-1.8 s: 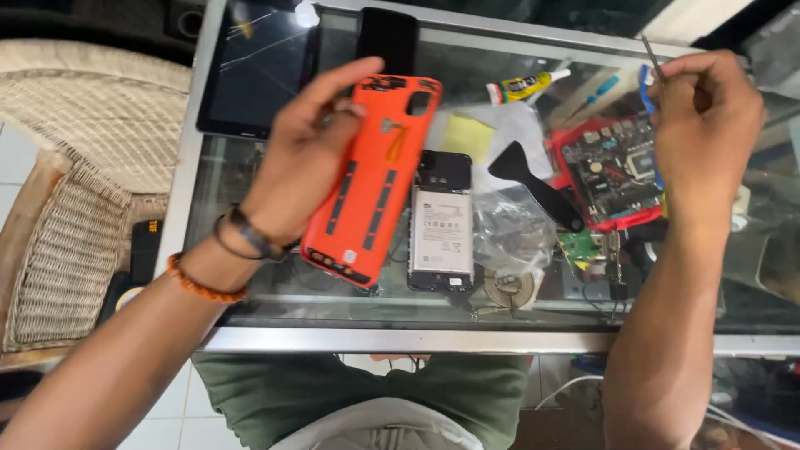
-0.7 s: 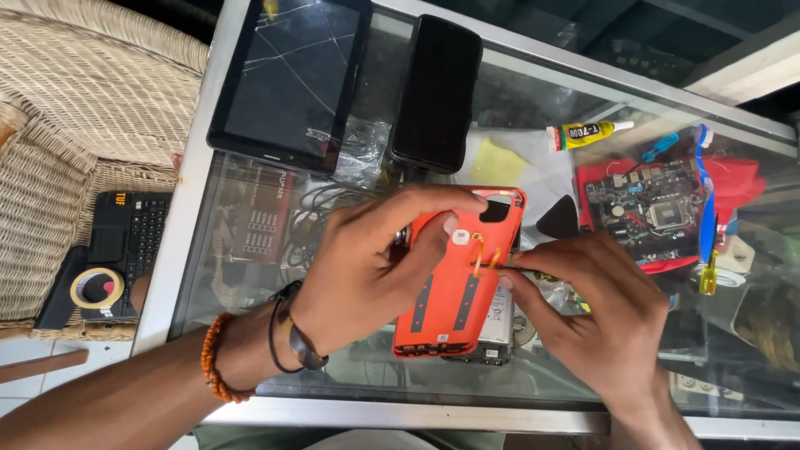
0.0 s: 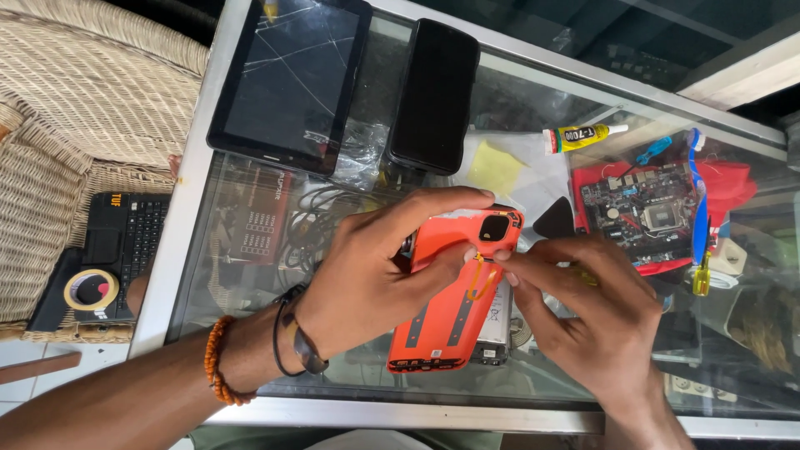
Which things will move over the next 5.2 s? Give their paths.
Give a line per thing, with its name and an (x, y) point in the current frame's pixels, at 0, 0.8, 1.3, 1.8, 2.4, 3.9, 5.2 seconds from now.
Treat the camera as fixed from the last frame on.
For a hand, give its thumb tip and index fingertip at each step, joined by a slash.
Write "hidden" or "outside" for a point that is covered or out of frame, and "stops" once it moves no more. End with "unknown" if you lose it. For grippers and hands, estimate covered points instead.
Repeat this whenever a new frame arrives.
orange phone back cover: (450, 292) (447, 300) (448, 299) (439, 318) (441, 283) (448, 298) (449, 321)
small yellow-handled screwdriver: (556, 265) hidden hidden (523, 279) (505, 294) (529, 323) (532, 282)
left hand: (464, 247)/(483, 197) (465, 249)/(485, 244) (465, 248)/(492, 237) (455, 258)/(482, 234) (449, 230)/(471, 205) (440, 244)/(486, 213) (451, 273)/(491, 226)
right hand: (515, 263)/(507, 258) (517, 269)/(498, 272) (538, 268)/(488, 270) (519, 266)/(474, 273) (522, 286)/(506, 286) (496, 303)/(493, 295) (486, 277)/(498, 271)

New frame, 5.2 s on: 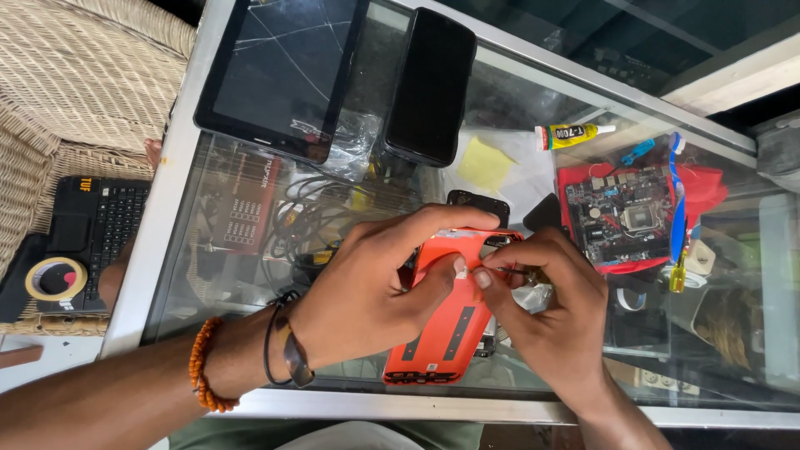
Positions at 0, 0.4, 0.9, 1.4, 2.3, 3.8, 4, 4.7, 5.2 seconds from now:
orange phone back cover: (446, 310) (456, 317) (459, 316) (456, 280) (462, 284) (433, 292) (432, 294) (350, 261) (322, 278)
small yellow-handled screwdriver: (525, 274) (530, 270) (533, 272) (555, 288) (524, 293) (558, 252) (602, 214) (615, 197) (616, 198)
left hand: (448, 263)/(490, 216) (453, 262)/(494, 219) (446, 270)/(500, 216) (440, 243)/(490, 196) (453, 251)/(488, 210) (451, 247)/(470, 211) (451, 244)/(470, 209) (370, 201)/(400, 170) (351, 207)/(349, 173)
right hand: (479, 268)/(492, 262) (484, 268)/(497, 267) (493, 264)/(501, 263) (527, 266)/(529, 253) (496, 277)/(494, 266) (527, 247)/(530, 209) (586, 230)/(591, 185) (621, 208)/(612, 197) (621, 208)/(606, 193)

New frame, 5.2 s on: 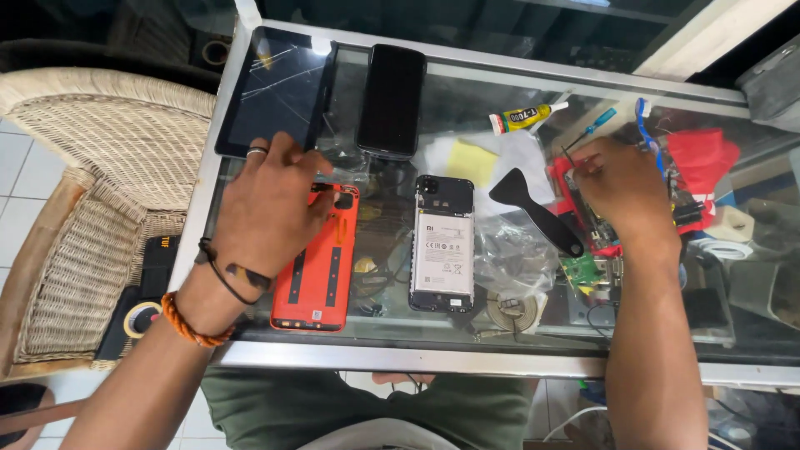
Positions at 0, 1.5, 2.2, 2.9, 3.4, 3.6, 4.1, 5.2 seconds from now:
orange phone back cover: (316, 259) (272, 241) (271, 254) stops
small yellow-handled screwdriver: (572, 162) (577, 174) (631, 196) stops
larger yellow-handled screwdriver: (669, 221) (669, 221) (669, 221) (673, 224) (709, 176) (705, 163) (484, 193) (642, 134)
left hand: (330, 197)/(325, 172) (318, 312)/(318, 259) (438, 325)/(449, 277) (436, 329)/(449, 277) (435, 329)/(446, 278) (433, 328)/(444, 289) (452, 206)/(464, 169) (427, 203)/(432, 188)
right hand: (586, 173)/(571, 163) (579, 156)/(564, 145) (651, 173)/(644, 165) (682, 222)/(686, 218) (723, 183)/(710, 169) (716, 153)/(707, 138) (485, 205)/(497, 194) (674, 127)/(696, 95)

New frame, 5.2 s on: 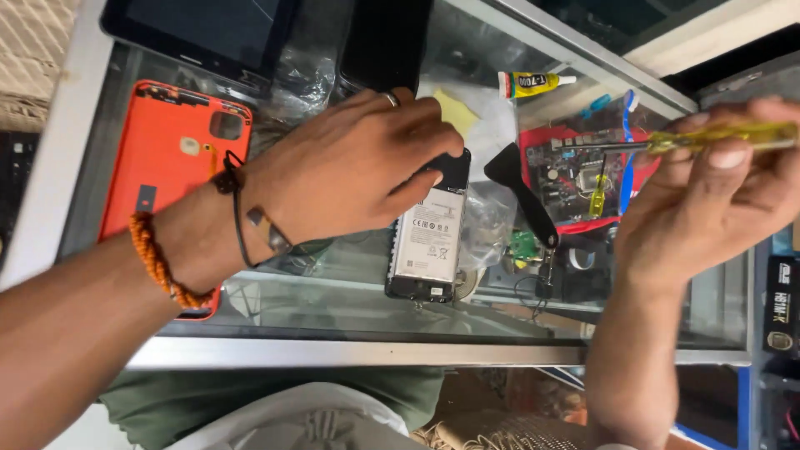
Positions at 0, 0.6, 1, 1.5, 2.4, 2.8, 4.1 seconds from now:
orange phone back cover: (169, 181) (169, 181) (169, 181) (169, 181) (212, 178) (187, 165) (187, 165)
larger yellow-handled screwdriver: (688, 140) (515, 246) (550, 258) (569, 237) (573, 201) (576, 210) (487, 279)
left hand: (430, 172)/(440, 154) (434, 262)/(467, 198) (407, 299)/(457, 209) (394, 175)/(421, 127) (248, 268)/(225, 188) (389, 309)/(419, 188) (402, 299)/(455, 202)
right hand: (736, 144)/(767, 112) (524, 250)/(528, 226) (567, 289)/(574, 231) (595, 250)/(596, 215) (593, 194)/(596, 172) (600, 203)/(608, 180) (475, 285)/(475, 261)

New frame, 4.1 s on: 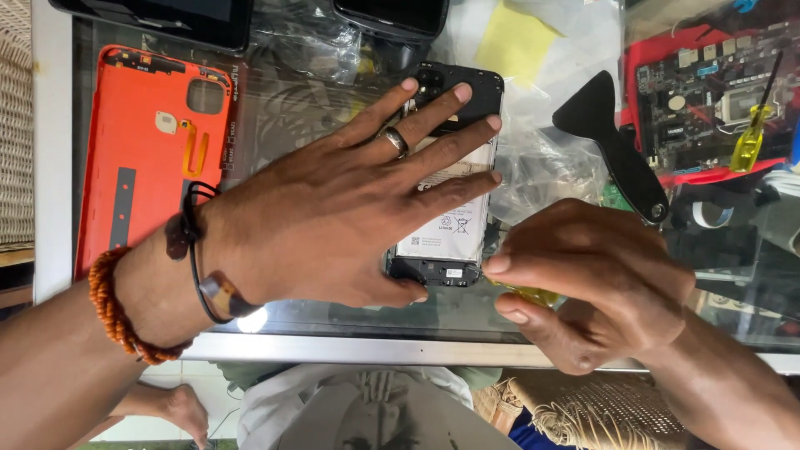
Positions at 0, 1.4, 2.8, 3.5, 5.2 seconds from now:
larger yellow-handled screwdriver: (525, 291) hidden (506, 267) (510, 267) hidden
left hand: (420, 299)/(489, 177) (446, 303)/(488, 193) (348, 246)/(368, 142) (468, 322)/(509, 271) unknown
right hand: (505, 299)/(505, 269) (539, 266)/(510, 279) (541, 280)/(537, 284) (541, 260)/(550, 269) (560, 315)/(532, 294)

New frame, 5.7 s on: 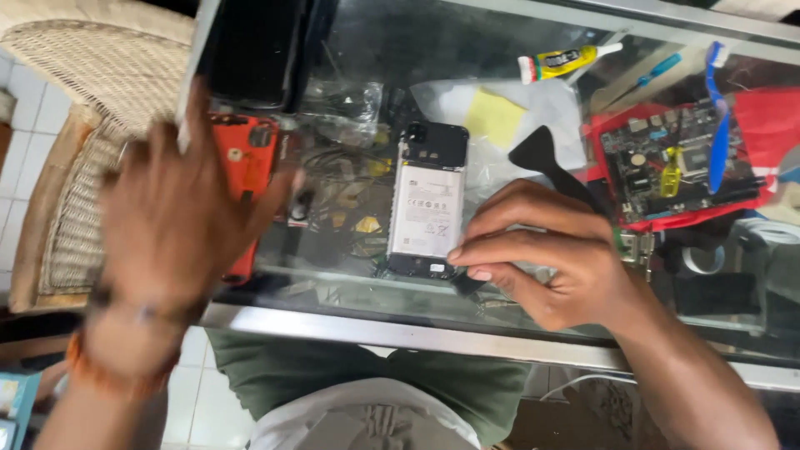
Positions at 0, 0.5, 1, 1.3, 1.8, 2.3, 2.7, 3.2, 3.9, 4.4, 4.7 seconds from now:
orange phone back cover: (245, 181) (245, 198) (407, 44) (401, 38) (379, 102) stops
left hand: (306, 171)/(194, 90) (293, 266)/(195, 191) (450, 91)/(389, 23) (452, 104)/(420, 59) (435, 257)/(452, 251) (461, 273)/(457, 246) (451, 255)/(449, 253) (445, 260)/(445, 261) (457, 267)/(445, 250) (456, 267)/(444, 249) (446, 263)/(452, 255)
right hand: (472, 266)/(455, 260) (467, 271)/(449, 265) (467, 278)/(449, 270) (467, 270)/(448, 267) (477, 255)/(455, 275) (459, 286)/(468, 253) (484, 268)/(475, 262) (476, 257)/(461, 270) (476, 277)/(455, 258) (480, 278)/(466, 251) (484, 263)/(465, 261)

